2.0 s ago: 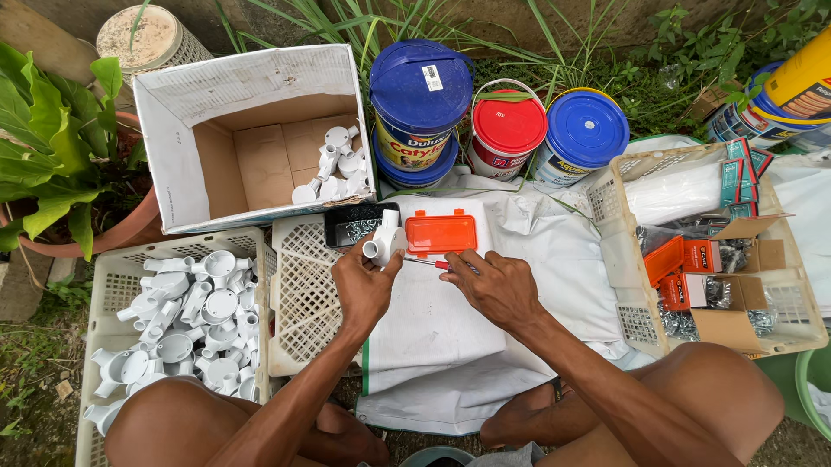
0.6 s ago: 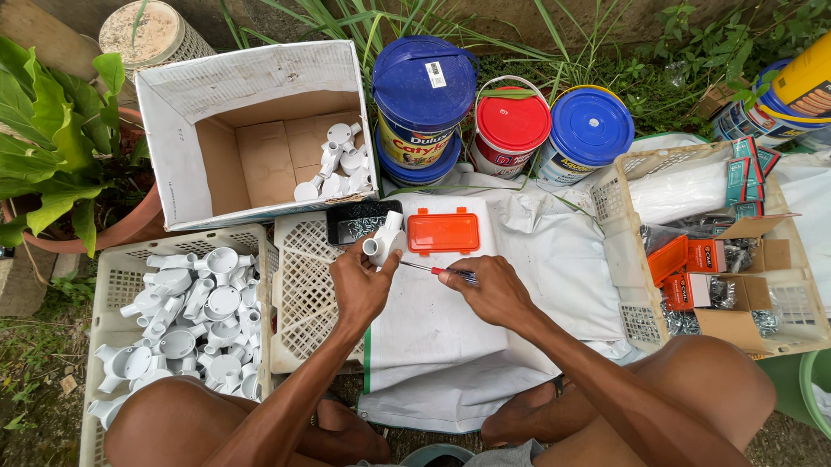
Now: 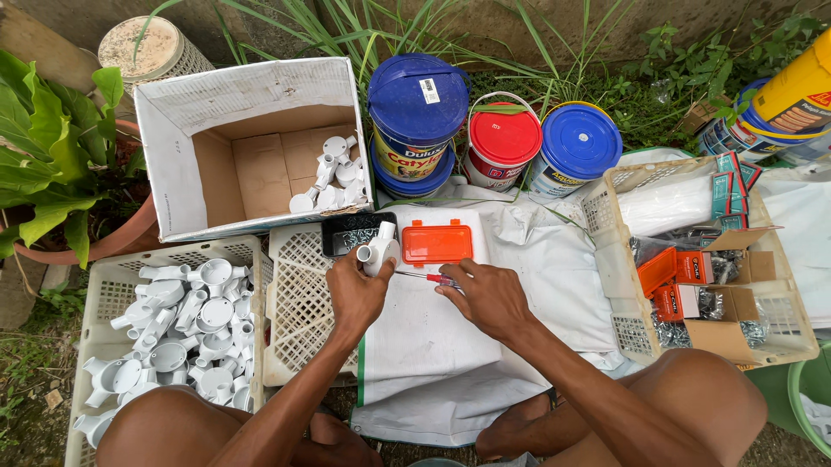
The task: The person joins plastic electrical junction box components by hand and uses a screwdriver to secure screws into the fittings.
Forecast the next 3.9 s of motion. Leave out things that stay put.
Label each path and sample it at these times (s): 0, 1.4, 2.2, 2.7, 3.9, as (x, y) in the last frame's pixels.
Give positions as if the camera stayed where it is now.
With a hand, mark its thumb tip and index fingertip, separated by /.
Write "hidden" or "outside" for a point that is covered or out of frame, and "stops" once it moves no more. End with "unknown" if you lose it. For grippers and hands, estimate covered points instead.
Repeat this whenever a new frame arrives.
white plastic junction box with lid: (378, 249) (368, 252) (351, 242) (365, 244) (334, 164)
screwdriver with purple and red handle: (439, 279) (421, 282) (432, 277) (423, 298) (428, 292)
left hand: (392, 262)/(374, 247) (376, 268)/(358, 252) (356, 246)/(344, 240) (362, 247)/(345, 242) (320, 161)/(317, 173)
right hand: (441, 285)/(442, 271) (422, 278)/(423, 292) (440, 282)/(443, 276) (431, 306)/(430, 291) (398, 321)/(397, 319)

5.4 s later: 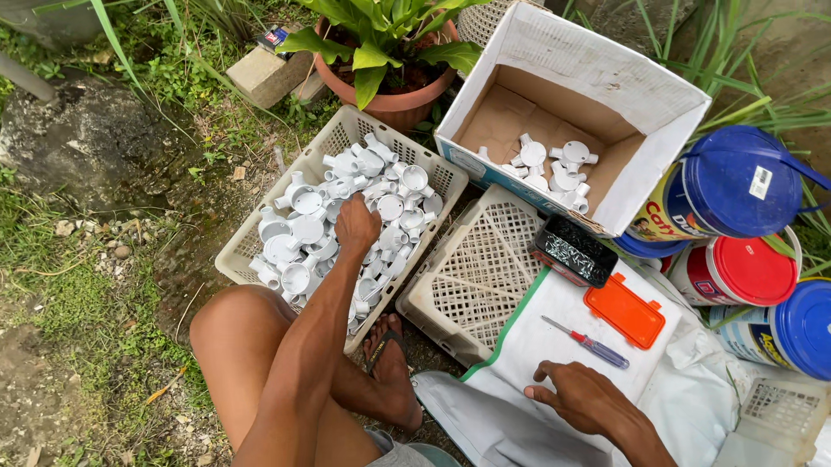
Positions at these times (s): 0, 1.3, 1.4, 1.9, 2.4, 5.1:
white three-way plastic junction box: hidden hidden hidden (521, 213) (584, 310) (580, 328)
left hand: (373, 212)/(361, 205) (373, 202)/(366, 201) (379, 200)/(373, 200) (492, 235)/(492, 219) (554, 302)/(564, 287) (384, 216)/(383, 219)
right hand: (529, 390)/(538, 383) (510, 391)/(529, 397) (513, 395)/(532, 401) (573, 393)/(578, 399) (633, 389)/(632, 387) (536, 420)/(523, 388)

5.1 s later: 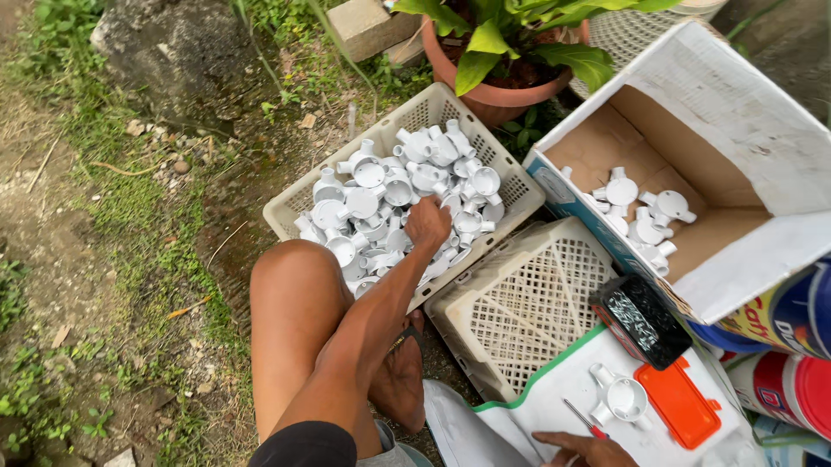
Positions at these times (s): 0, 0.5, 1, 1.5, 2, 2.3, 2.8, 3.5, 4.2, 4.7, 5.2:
white three-way plastic junction box: (623, 397) (623, 397) (623, 397) (623, 397) (625, 397) (626, 397) (633, 398) (633, 398) (630, 396) (677, 421) (689, 420)
round white junction box lid: hidden (598, 247) (662, 422) (642, 404) (635, 395) (636, 394) (640, 396) (640, 398) (635, 397) (685, 421) (697, 420)
left hand: (446, 209)/(443, 211) (582, 255)/(581, 254) (645, 404)/(659, 417) (631, 373)/(636, 372) (628, 380)/(631, 374) (633, 379)/(634, 373) (629, 397)/(637, 372) (625, 391)/(635, 371) (623, 398)/(618, 371) (694, 452)/(683, 413) (706, 448)/(701, 409)
right hand: outside/(539, 435) outside/(615, 466) (690, 444)/(677, 424) (653, 426)/(653, 423) (641, 413)/(646, 415) (641, 415)/(647, 416) (651, 422)/(663, 403) (634, 422)/(662, 405) (626, 419)/(660, 405) (662, 438)/(715, 425) (677, 444)/(728, 427)

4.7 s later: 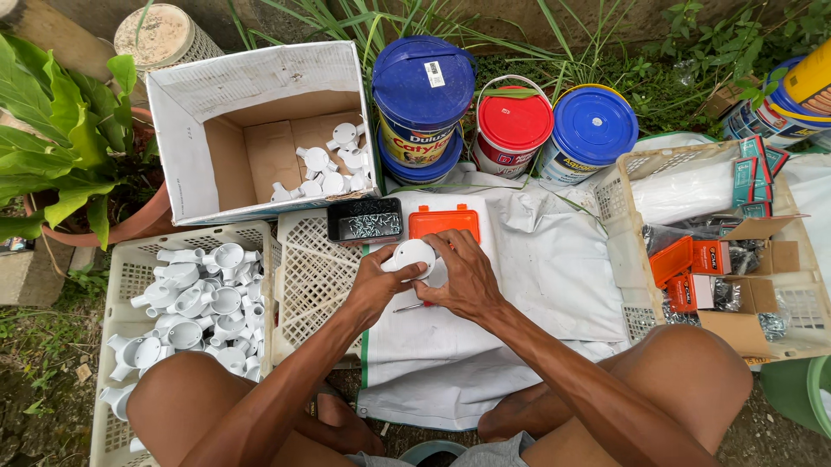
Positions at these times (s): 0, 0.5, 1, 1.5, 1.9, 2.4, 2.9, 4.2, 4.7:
white three-way plastic junction box: (415, 261) (408, 254) (402, 259) (395, 273) (391, 271) (390, 269) (389, 269) (394, 264) (395, 276)
round white junction box lid: (414, 257) (409, 252) (404, 258) (398, 273) (396, 272) (394, 271) (394, 269) (398, 264) (399, 276)
left hand: (430, 267)/(419, 250) (424, 259)/(411, 241) (416, 263)/(407, 248) (407, 275)/(396, 267) (405, 275)/(396, 267) (400, 274)/(392, 266) (399, 273)/(390, 263) (404, 267)/(396, 258) (408, 278)/(399, 268)
right hand: (415, 280)/(424, 240) (418, 275)/(422, 236) (413, 280)/(417, 242) (403, 217)/(398, 215) (388, 221)/(394, 220) (392, 214)/(397, 222) (389, 221)/(394, 222) (390, 218)/(397, 220) (391, 220)/(391, 209)

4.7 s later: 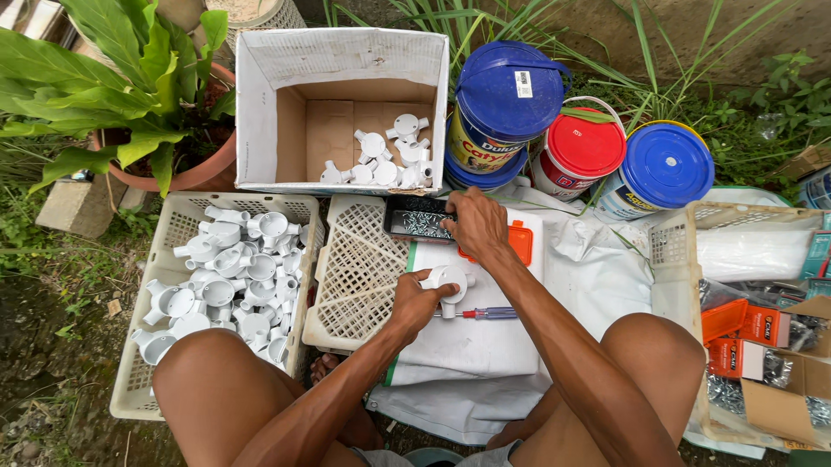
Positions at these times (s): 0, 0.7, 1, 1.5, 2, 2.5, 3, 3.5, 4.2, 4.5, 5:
black plastic screw container: (422, 218) (494, 236) (496, 233) (495, 234) (512, 217) (500, 224) (501, 227) (507, 218) (590, 219) (610, 291) (627, 326)
pile of small silver screws: (423, 223) (494, 241) (493, 238) (492, 239) (516, 220) (504, 235) (492, 251) (500, 242) stops
right hand: (449, 224)/(452, 213) (533, 236)/(531, 231) (519, 235)/(518, 230) (509, 233)/(530, 204) (546, 231)/(544, 202) (538, 248)/(530, 210) (540, 254)/(529, 214) (540, 247)/(540, 210) (596, 248)/(605, 245) (619, 314)/(614, 317) (575, 275)/(573, 262)

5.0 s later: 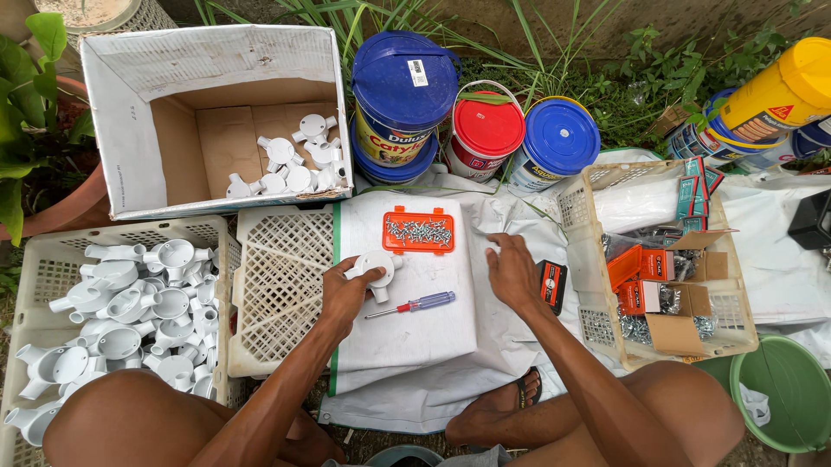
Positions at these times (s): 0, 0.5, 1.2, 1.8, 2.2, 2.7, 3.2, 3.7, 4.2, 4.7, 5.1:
white three-way plastic junction box: (375, 270) (374, 268) (387, 263) (391, 254) (388, 256) stops
round white junction box lid: (375, 267) (373, 266) (387, 260) (391, 251) (388, 254) stops
left hand: (387, 270)/(372, 260) (386, 267)/(371, 258) (400, 271)/(385, 251) (403, 255)/(390, 239) (401, 257)/(387, 241) stops
right hand: (493, 250)/(490, 239) (438, 237)/(434, 230) (406, 258)/(403, 248) (414, 265)/(410, 261) (411, 265)/(406, 259) stops

